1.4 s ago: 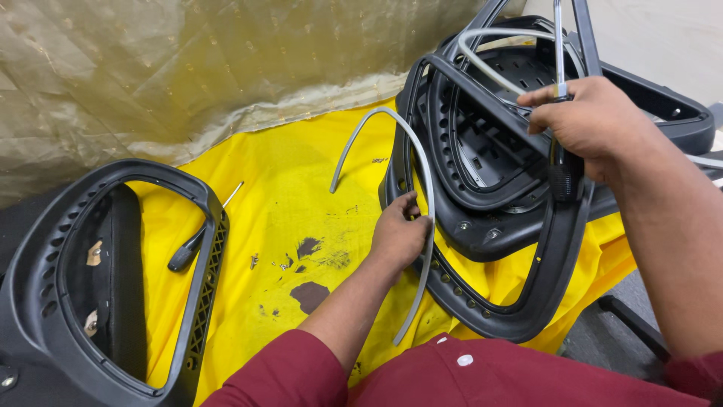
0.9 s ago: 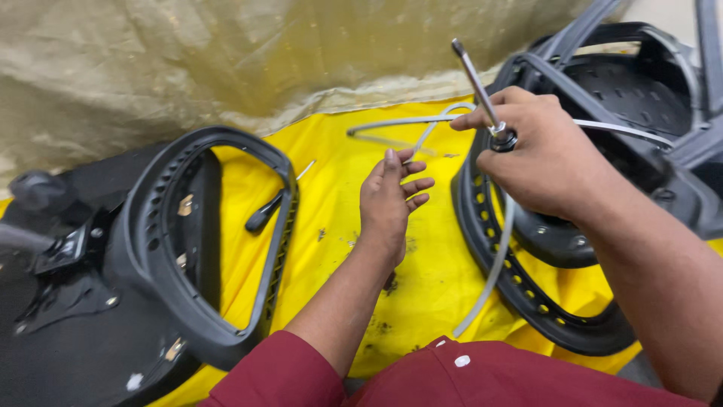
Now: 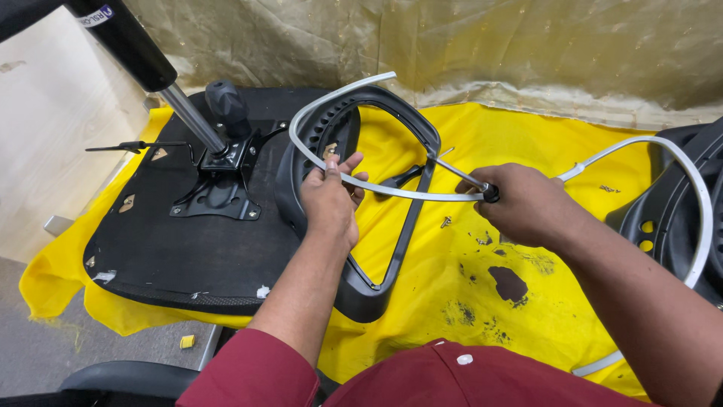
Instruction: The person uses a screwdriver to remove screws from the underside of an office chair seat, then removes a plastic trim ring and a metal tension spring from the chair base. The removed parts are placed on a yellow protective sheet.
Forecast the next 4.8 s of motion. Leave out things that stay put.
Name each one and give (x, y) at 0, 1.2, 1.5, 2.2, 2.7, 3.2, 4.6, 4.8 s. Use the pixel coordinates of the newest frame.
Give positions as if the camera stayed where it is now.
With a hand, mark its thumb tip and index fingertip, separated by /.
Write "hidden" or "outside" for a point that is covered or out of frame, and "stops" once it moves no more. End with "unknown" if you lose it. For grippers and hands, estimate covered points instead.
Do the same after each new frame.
black-handled screwdriver: (483, 189) (454, 206) (442, 210) (476, 116) (444, 90) (425, 94) (430, 144) (425, 142)
curved grey trim strip: (322, 165) (315, 149) (320, 144) (282, 131) (300, 122) (304, 113) stops
black plastic armrest frame: (359, 203) (359, 203) (359, 203) (366, 197) (365, 186) stops
left hand: (329, 160)/(342, 155) (369, 182)/(374, 182) (359, 177)/(363, 175) (316, 181)/(305, 176) (324, 183)/(307, 173) stops
right hand: (473, 208)/(469, 195) (427, 225)/(428, 221) (423, 232)/(423, 230) (449, 107)/(450, 113) (419, 77)/(427, 85) (415, 106)/(423, 107) (430, 162)/(422, 137) (431, 160)/(423, 135)

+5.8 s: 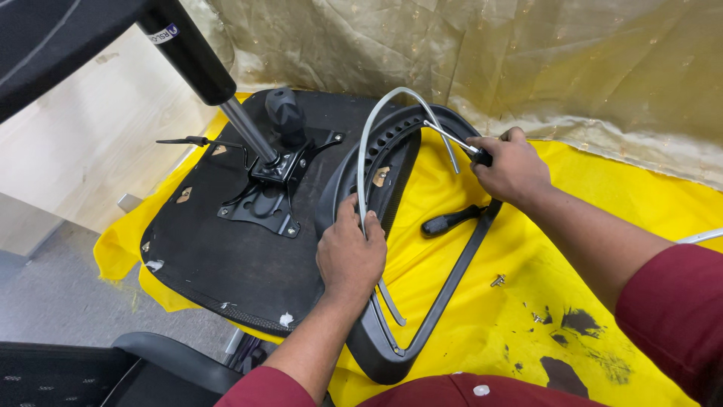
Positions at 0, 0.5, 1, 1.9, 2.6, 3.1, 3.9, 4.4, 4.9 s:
black-handled screwdriver: (476, 153) (470, 153) (473, 153) (470, 156) (469, 155) (474, 154) (501, 171) (503, 170) (494, 168)
curved grey trim strip: (365, 133) (362, 135) (363, 135) (363, 136) (363, 137) (355, 133) (371, 153) (372, 156) (374, 161)
left hand: (372, 216)/(357, 200) (369, 217)/(354, 201) (370, 217)/(355, 201) (370, 217)/(356, 203) (370, 217)/(354, 201) (362, 212)/(360, 196) (372, 228)/(361, 212) stops
right hand: (475, 168)/(471, 141) (469, 169)/(465, 147) (470, 170)/(469, 143) (468, 173)/(468, 148) (469, 173)/(468, 147) (467, 171)/(484, 144) (483, 177)/(499, 173) (487, 176)/(501, 183) (484, 185)/(487, 173)

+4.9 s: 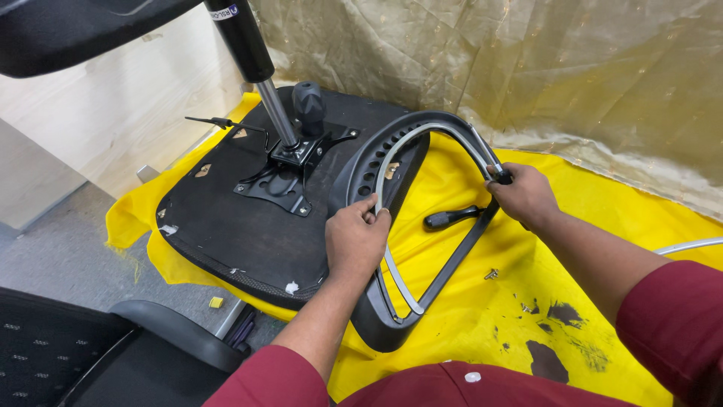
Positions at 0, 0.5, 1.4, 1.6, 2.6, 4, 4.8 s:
black-handled screwdriver: (498, 171) (516, 165) (517, 172) (513, 171) (497, 161) (502, 166) (527, 140)
curved grey trim strip: (390, 153) (389, 151) (387, 154) (387, 155) (388, 151) (387, 149) (343, 142)
left hand: (385, 210)/(375, 193) (385, 211)/(375, 190) (383, 208)/(374, 188) (382, 209)/(373, 190) (384, 210)/(374, 188) (380, 208)/(372, 189) (347, 212)/(335, 201)
right hand: (489, 185)/(492, 175) (497, 180)/(493, 172) (497, 183)/(498, 186) (494, 184)/(497, 184) (481, 178)/(474, 149) (486, 187)/(475, 157) (501, 142)/(504, 148)

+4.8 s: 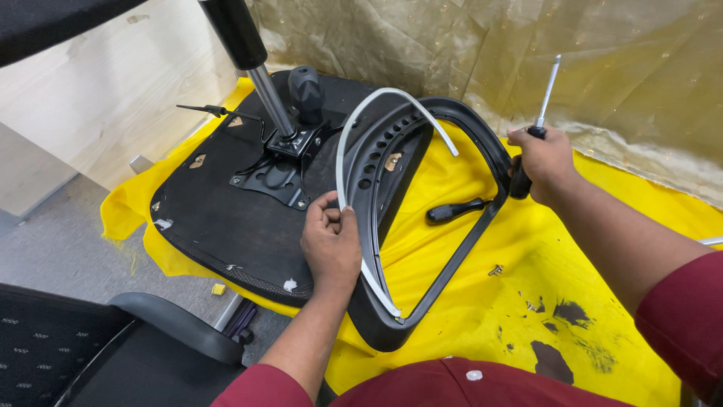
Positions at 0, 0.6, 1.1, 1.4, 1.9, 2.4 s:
black-handled screwdriver: (537, 131) (533, 146) (548, 210) (508, 261) (544, 230) (521, 198)
curved grey trim strip: (343, 136) (319, 141) (332, 143) (381, 146) (400, 178) (386, 181)
black plastic armrest frame: (418, 217) (422, 212) (410, 229) (383, 245) (368, 259) (351, 258)
left hand: (348, 209)/(336, 197) (373, 224)/(314, 191) (335, 220)/(313, 180) (335, 217)/(341, 185) (448, 268)/(440, 240) (468, 293)/(447, 247)
right hand: (509, 134)/(513, 140) (510, 160)/(517, 166) (513, 220)/(521, 221) (476, 273)/(485, 272) (519, 233)/(521, 234) (497, 193)/(502, 196)

